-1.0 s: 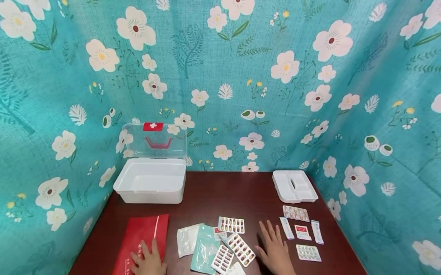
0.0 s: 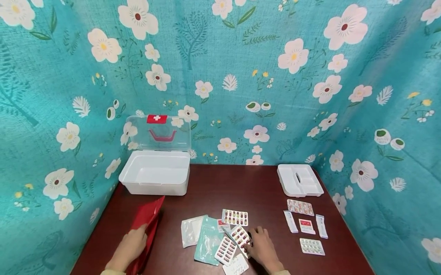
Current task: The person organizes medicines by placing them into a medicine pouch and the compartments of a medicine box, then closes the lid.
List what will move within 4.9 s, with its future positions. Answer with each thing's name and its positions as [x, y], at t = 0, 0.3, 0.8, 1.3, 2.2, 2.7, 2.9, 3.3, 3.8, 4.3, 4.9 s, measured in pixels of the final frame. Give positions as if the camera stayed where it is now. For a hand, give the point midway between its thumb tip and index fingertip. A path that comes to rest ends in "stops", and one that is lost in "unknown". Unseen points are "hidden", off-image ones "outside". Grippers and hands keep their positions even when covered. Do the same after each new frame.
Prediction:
red zippered medicine pouch: [143, 235] [144, 230] [149, 230] stops
blister pack of red and yellow capsules: [242, 240] [241, 240] [242, 242] [247, 229] [212, 215] [196, 215] [188, 215] [176, 219] [165, 220] [160, 220] [158, 219]
left hand: [149, 231] [145, 223] stops
right hand: [250, 239] [248, 238] [250, 243] [254, 234] [220, 219] [203, 218] [195, 219] [183, 222] [172, 223] [166, 222] [163, 221]

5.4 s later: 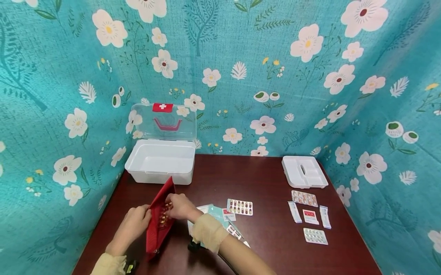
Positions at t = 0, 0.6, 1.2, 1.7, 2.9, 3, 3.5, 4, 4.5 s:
blister pack of red and yellow capsules: [240, 207] [240, 207] [240, 207] [239, 205] [246, 209] [246, 208] [242, 204] [232, 203] [226, 203]
right hand: [170, 210] [187, 204] [222, 198] [242, 201] [250, 208] [250, 208] [247, 203] [238, 201] [232, 201]

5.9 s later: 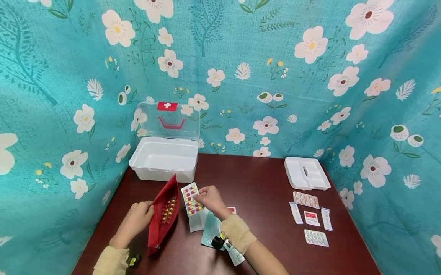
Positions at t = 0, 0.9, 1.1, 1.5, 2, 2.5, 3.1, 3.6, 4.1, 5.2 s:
blister pack of red and yellow capsules: [192, 199] [176, 199] [174, 200] [170, 204] [169, 211] stops
right hand: [197, 198] [182, 199] [180, 200] [173, 203] [191, 194] [220, 198] [228, 227] [230, 235] stops

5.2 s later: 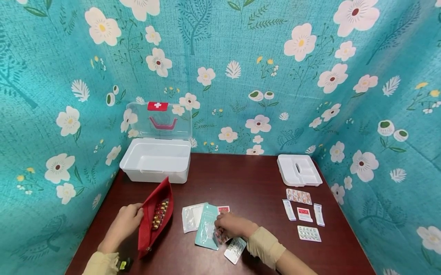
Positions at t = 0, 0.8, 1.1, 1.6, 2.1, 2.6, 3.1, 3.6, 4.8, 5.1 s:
blister pack of dark and orange capsules: [222, 235] [214, 209] [207, 202] [196, 195] [181, 199] [173, 202] [167, 205] stops
right hand: [225, 234] [219, 208] [212, 201] [202, 194] [186, 197] [178, 198] [173, 199] [186, 199] [234, 236] [235, 248]

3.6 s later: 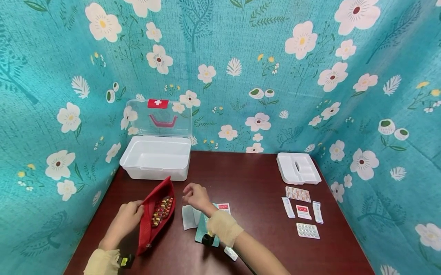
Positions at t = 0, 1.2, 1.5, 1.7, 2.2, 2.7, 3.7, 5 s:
small silver blister pack of tablets: [231, 253] [231, 253] [232, 248] [232, 250] [231, 246] [226, 229] [208, 213] [173, 204]
right hand: [187, 197] [234, 233] [235, 245] [235, 248] [236, 249] [229, 230] [210, 213] [178, 200]

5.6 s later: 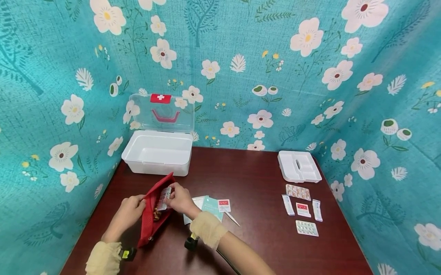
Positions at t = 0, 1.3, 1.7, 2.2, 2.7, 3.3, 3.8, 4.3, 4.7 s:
metal tweezers: [232, 218] [229, 212] [229, 210] [228, 210] [228, 209] [211, 201] [173, 200] hidden hidden
right hand: [170, 195] [231, 204] [235, 212] [236, 214] [234, 214] [214, 195] [178, 189] [184, 187] [215, 186]

